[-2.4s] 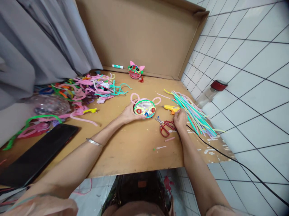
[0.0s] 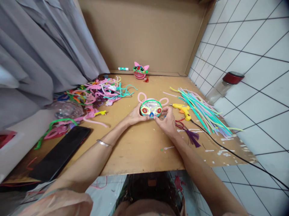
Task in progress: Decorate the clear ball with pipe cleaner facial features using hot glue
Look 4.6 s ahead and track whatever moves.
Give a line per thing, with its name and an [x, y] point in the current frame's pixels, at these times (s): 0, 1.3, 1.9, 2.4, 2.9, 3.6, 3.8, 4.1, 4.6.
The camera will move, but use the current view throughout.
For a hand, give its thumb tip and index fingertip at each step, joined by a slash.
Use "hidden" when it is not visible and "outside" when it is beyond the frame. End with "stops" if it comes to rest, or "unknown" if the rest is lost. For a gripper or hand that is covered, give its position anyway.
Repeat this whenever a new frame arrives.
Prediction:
left hand: [150, 118]/[149, 101] [151, 116]/[146, 97] [144, 108]/[143, 96] [129, 100]/[130, 101] unknown
right hand: [155, 116]/[162, 111] [155, 116]/[162, 108] [160, 112]/[169, 106] [173, 109]/[170, 109] [174, 111]/[173, 115] [167, 114]/[166, 119] [160, 116]/[164, 123] [166, 115]/[163, 115] [165, 115]/[162, 116]

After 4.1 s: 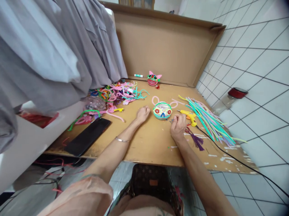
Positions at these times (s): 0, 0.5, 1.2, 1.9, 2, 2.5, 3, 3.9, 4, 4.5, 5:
orange pipe cleaner: hidden hidden hidden hidden hidden [104, 92] [105, 92] [154, 102] [156, 101] [170, 114] [166, 114]
left hand: [148, 109]/[149, 113] [150, 111]/[152, 113] [149, 110]/[150, 113] [139, 104]/[141, 105] [138, 103]/[140, 104] [112, 98]/[110, 97] [102, 90]/[107, 96] [155, 111]/[154, 112] [158, 115]/[157, 117] [163, 124]/[161, 128] [157, 108]/[158, 114]
right hand: [175, 118]/[172, 118] [174, 118]/[170, 119] [170, 117]/[172, 121] [172, 117]/[170, 122] [173, 117]/[170, 121] [172, 118]/[169, 118] [168, 118]/[166, 119] [170, 118]/[167, 119] [171, 118]/[168, 118] [169, 119]/[167, 121] [171, 117]/[173, 126]

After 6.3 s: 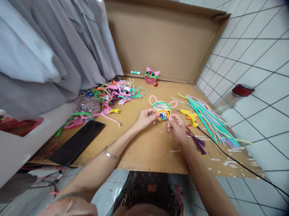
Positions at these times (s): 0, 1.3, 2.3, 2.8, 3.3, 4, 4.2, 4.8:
orange pipe cleaner: [164, 112] [168, 115] [165, 128] [166, 120] [166, 122] [170, 129] [168, 130] [159, 121]
left hand: [162, 115]/[157, 117] [163, 122]/[158, 121] [162, 121]/[163, 114] [156, 116]/[157, 116] [154, 114]/[157, 114] [155, 114]/[157, 113] [157, 116]/[157, 116] [155, 113]/[154, 119]
right hand: [169, 117]/[168, 119] [180, 114]/[178, 114] [161, 113]/[160, 118] [168, 111]/[158, 114] [169, 113]/[166, 114] [165, 114]/[166, 118] [163, 115]/[165, 119] [158, 117]/[159, 122]

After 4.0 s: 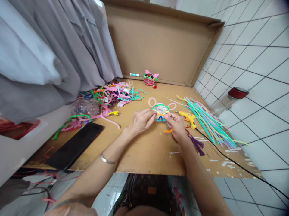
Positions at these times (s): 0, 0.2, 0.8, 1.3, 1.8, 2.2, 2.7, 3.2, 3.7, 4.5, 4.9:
orange pipe cleaner: [169, 130] [168, 132] [158, 123] [163, 126] [164, 129] [160, 127] [164, 128] [165, 130] [163, 130] [164, 132] [167, 120]
left hand: [155, 116]/[156, 115] [156, 118]/[157, 118] [155, 115]/[153, 120] [156, 116]/[154, 120] [155, 121]/[153, 123] [155, 117]/[154, 119] [154, 114]/[153, 118] [157, 123]/[156, 126] [159, 117]/[156, 121] [159, 120]/[155, 124] [158, 117]/[154, 122]
right hand: [165, 115]/[166, 119] [163, 116]/[164, 120] [158, 119]/[158, 123] [161, 117]/[162, 121] [160, 119]/[162, 124] [158, 119]/[158, 123] [159, 120]/[161, 124] [159, 124]/[161, 128] [160, 119]/[160, 124] [160, 123]/[162, 128] [162, 119]/[161, 125]

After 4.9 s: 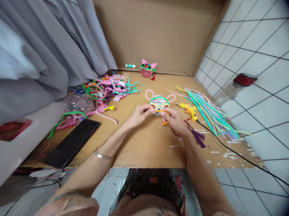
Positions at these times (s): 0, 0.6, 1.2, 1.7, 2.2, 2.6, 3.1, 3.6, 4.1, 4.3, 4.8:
orange pipe cleaner: [165, 113] [153, 113] [156, 113] [158, 120] [156, 112] [157, 113] [160, 115] [163, 118] [159, 112] [156, 114] [160, 115]
left hand: [156, 110]/[152, 116] [155, 106]/[151, 113] [155, 108]/[153, 112] [159, 122]/[156, 124] [158, 110]/[153, 115] [159, 111]/[154, 115] [159, 113]/[155, 116] [159, 118]/[155, 120] [157, 111]/[154, 115] [155, 110]/[153, 113] [158, 112]/[155, 117]
right hand: [160, 112]/[160, 118] [154, 117]/[153, 119] [161, 114]/[160, 118] [160, 118]/[160, 122] [157, 115]/[156, 119] [157, 114]/[158, 118] [157, 115]/[158, 115] [156, 119]/[157, 119] [162, 113]/[158, 111] [160, 114]/[158, 112] [158, 115]/[158, 115]

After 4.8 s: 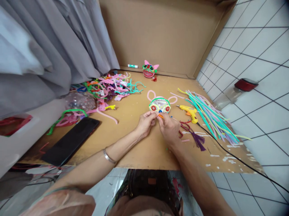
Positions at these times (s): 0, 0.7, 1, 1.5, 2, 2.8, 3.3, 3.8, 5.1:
orange pipe cleaner: [161, 116] [162, 120] [160, 114] [162, 117] [163, 117] [161, 119] [154, 118] [159, 119] [157, 118]
left hand: [160, 114]/[156, 118] [159, 118]/[157, 119] [159, 115]/[158, 118] [158, 112]/[158, 115] [160, 113]/[158, 118] [156, 120]/[155, 121] [154, 116]/[154, 119] stops
right hand: [159, 116]/[159, 116] [158, 120]/[157, 119] [163, 115]/[159, 116] [157, 118]/[158, 115] [160, 117]/[160, 116] [157, 120]/[155, 120] stops

